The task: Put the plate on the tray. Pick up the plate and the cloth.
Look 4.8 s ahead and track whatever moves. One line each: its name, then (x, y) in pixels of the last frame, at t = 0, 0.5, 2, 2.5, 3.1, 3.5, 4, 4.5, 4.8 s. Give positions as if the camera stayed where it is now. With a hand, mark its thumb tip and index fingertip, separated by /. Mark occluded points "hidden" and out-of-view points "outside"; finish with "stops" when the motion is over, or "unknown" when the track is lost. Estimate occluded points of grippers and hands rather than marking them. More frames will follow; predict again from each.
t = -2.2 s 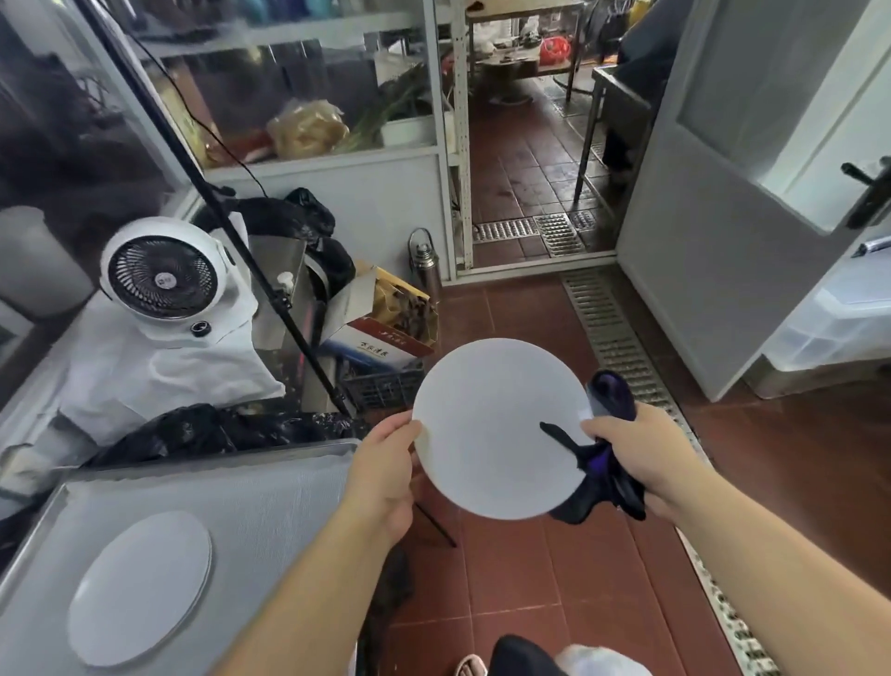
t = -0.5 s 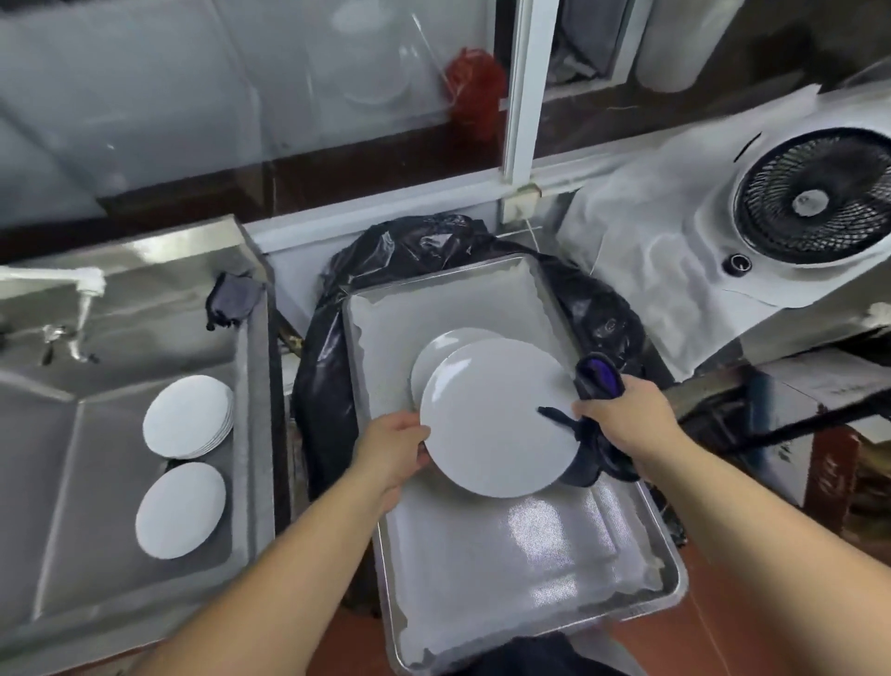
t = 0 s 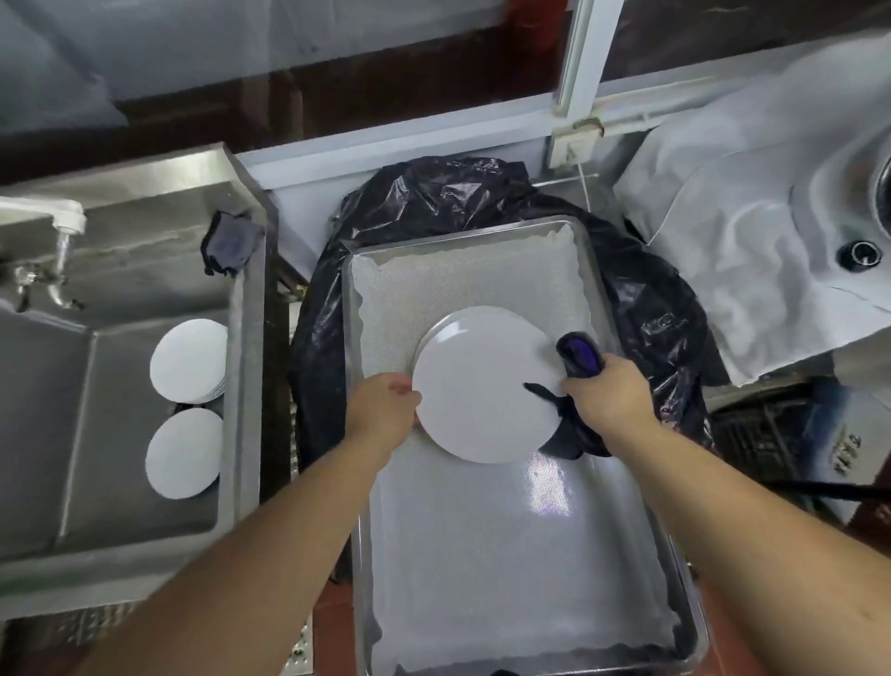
white round plate: (489, 385) (482, 378) (481, 343) stops
dark grey and purple cloth: (576, 401) (564, 392) (539, 549) outside outside outside outside outside (57, 480)
left hand: (414, 398)/(424, 389) (411, 372)/(428, 370) (399, 570)/(393, 523) outside outside outside outside outside outside
right hand: (568, 386)/(576, 381) (562, 373)/(566, 368) (564, 548)/(566, 568) outside outside outside outside outside/(8, 495) (57, 475)/(63, 480)

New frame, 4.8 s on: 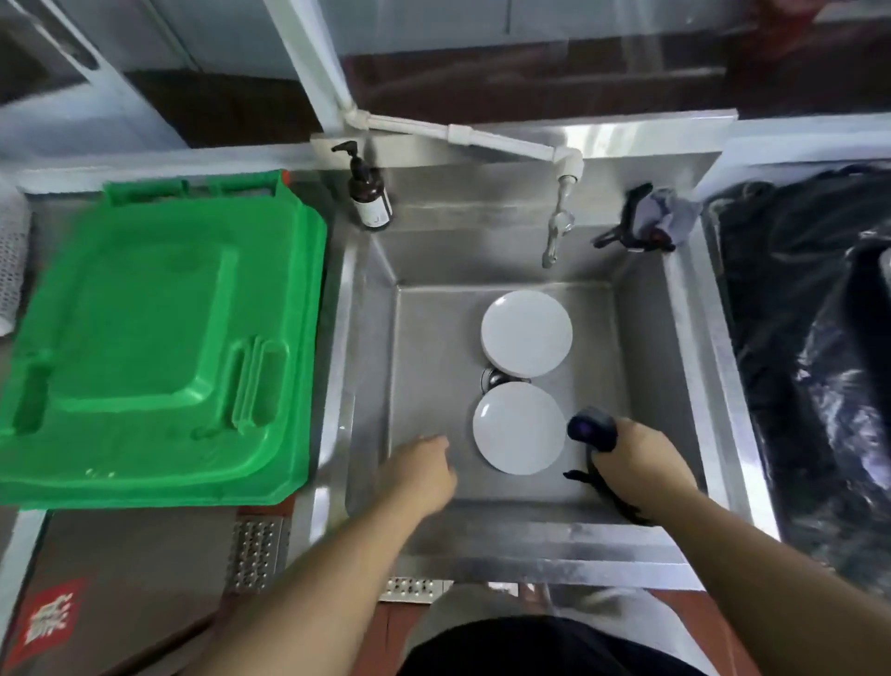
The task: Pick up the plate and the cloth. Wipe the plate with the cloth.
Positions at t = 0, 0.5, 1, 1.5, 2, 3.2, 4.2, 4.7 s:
white round plate: (519, 428) (519, 428) (519, 428) (519, 425) (496, 417) (680, 356) (628, 262) (670, 283)
dark grey and purple cloth: (594, 446) (593, 436) (594, 425) (608, 433) (597, 433) (652, 351) (632, 276) (654, 221)
left hand: (444, 465)/(444, 445) (468, 448)/(465, 434) (483, 436)/(476, 434) (480, 434)/(479, 433) (473, 433)/(472, 418) (621, 421)/(626, 357) (592, 318)/(600, 250) (623, 351)/(634, 258)
right hand: (604, 441)/(599, 447) (597, 429)/(597, 432) (596, 415)/(598, 415) (609, 423)/(612, 418) (599, 417)/(605, 412) (614, 394)/(570, 320) (595, 287)/(580, 224) (655, 161)/(660, 107)

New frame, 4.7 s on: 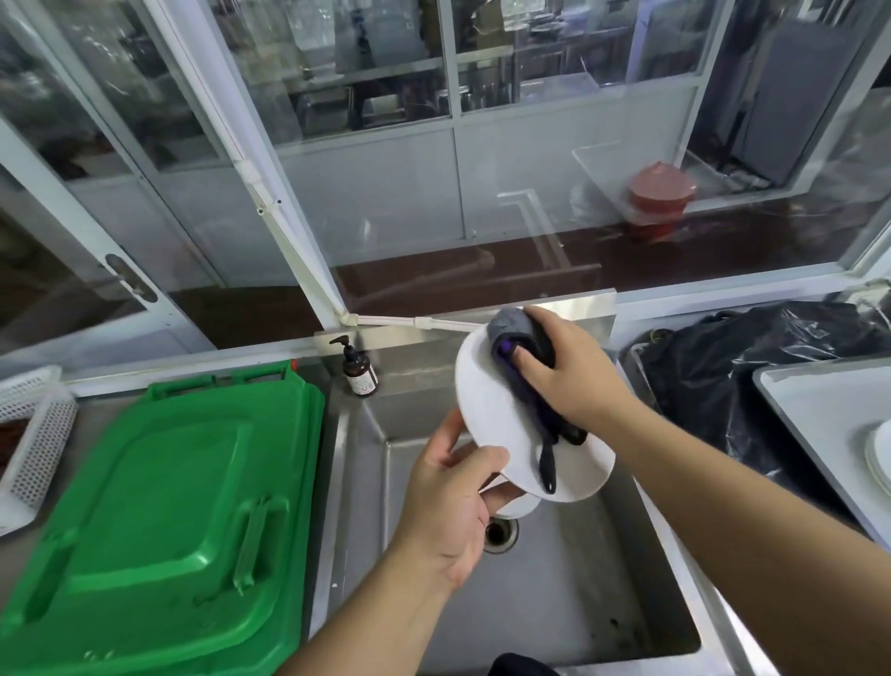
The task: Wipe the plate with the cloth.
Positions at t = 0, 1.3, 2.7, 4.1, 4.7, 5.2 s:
white round plate: (532, 414) (518, 412) (514, 383) (515, 395) (514, 400) (516, 381)
dark grey and purple cloth: (530, 376) (566, 431) (551, 412) (569, 396) (565, 415) (549, 413)
left hand: (509, 459)/(504, 402) (487, 440)/(488, 417) (500, 434)/(504, 402) (464, 412)/(486, 391) (471, 409)/(487, 394) (500, 429)/(504, 390)
right hand: (515, 346)/(521, 314) (570, 392)/(570, 400) (562, 373)/(562, 389) (558, 354)/(558, 367) (562, 374)/(560, 385) (563, 374)/(563, 394)

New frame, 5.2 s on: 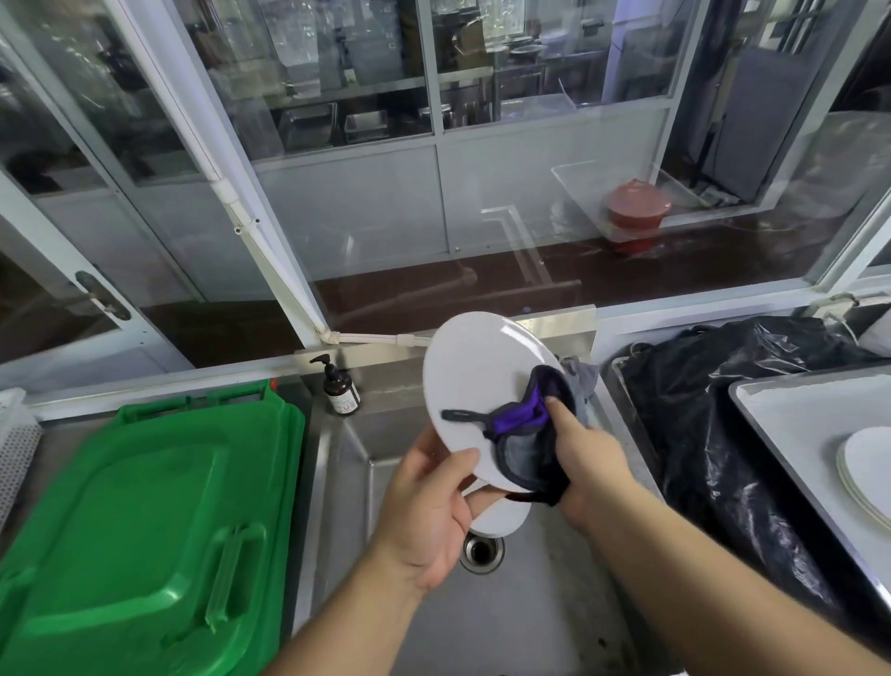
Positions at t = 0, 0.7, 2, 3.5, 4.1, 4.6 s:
white round plate: (497, 403) (494, 407) (486, 406) (447, 423) (466, 432) (485, 422)
dark grey and purple cloth: (530, 435) (542, 433) (509, 407) (572, 428) (552, 432) (556, 430)
left hand: (481, 456)/(484, 415) (469, 446)/(479, 417) (496, 477)/(485, 433) (375, 429)/(385, 408) (404, 439)/(421, 412) (450, 444)/(456, 416)
right hand: (544, 395)/(545, 415) (538, 397)/(557, 395) (507, 374)/(489, 379) (615, 381)/(547, 384) (540, 390)/(526, 395) (555, 387)/(537, 398)

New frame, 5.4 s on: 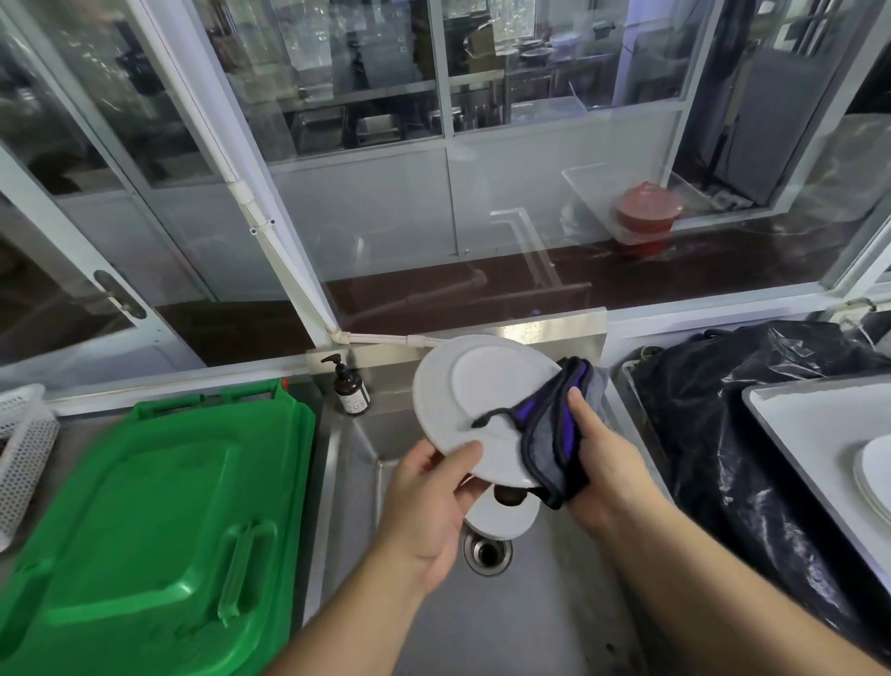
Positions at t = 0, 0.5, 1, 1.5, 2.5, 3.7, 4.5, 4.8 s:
white round plate: (491, 411) (497, 410) (500, 432) (491, 423) (481, 420) (485, 418) (512, 437) (539, 452)
dark grey and purple cloth: (555, 431) (561, 423) (570, 421) (551, 441) (549, 432) (524, 416) (578, 471) (608, 491)
left hand: (477, 444)/(480, 424) (461, 432)/(468, 400) (440, 434)/(455, 411) (472, 457)/(478, 435) (434, 445)/(450, 418) (494, 465)/(505, 435) (514, 538)/(540, 482) (468, 475)/(456, 431)
right hand: (562, 388)/(543, 399) (567, 378)/(551, 391) (566, 380)/(548, 397) (557, 399)/(541, 420) (555, 385)/(538, 408) (531, 392)/(524, 378) (554, 439)/(551, 430) (583, 454)/(578, 446)

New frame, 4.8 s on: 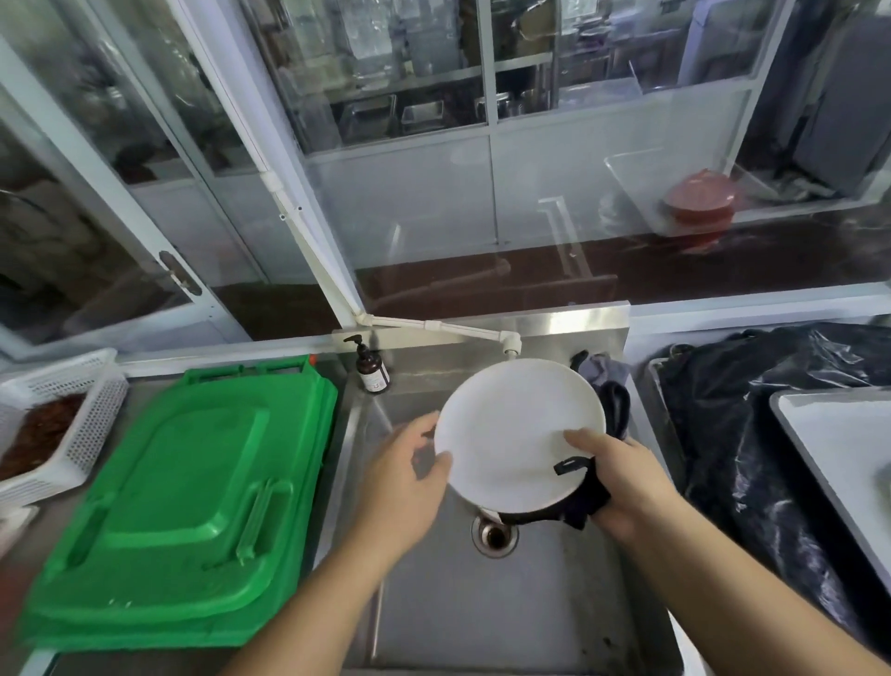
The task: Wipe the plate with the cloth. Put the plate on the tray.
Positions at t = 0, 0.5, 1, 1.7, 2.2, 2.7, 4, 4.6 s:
white round plate: (519, 435) (550, 485) outside hidden hidden hidden outside outside
dark grey and purple cloth: (586, 478) (660, 554) outside hidden hidden hidden outside outside
left hand: (447, 450)/(441, 409) (463, 469)/(490, 473) (582, 571)/(615, 580) outside unknown
right hand: (564, 440)/(562, 433) (625, 506)/(631, 496) outside unknown

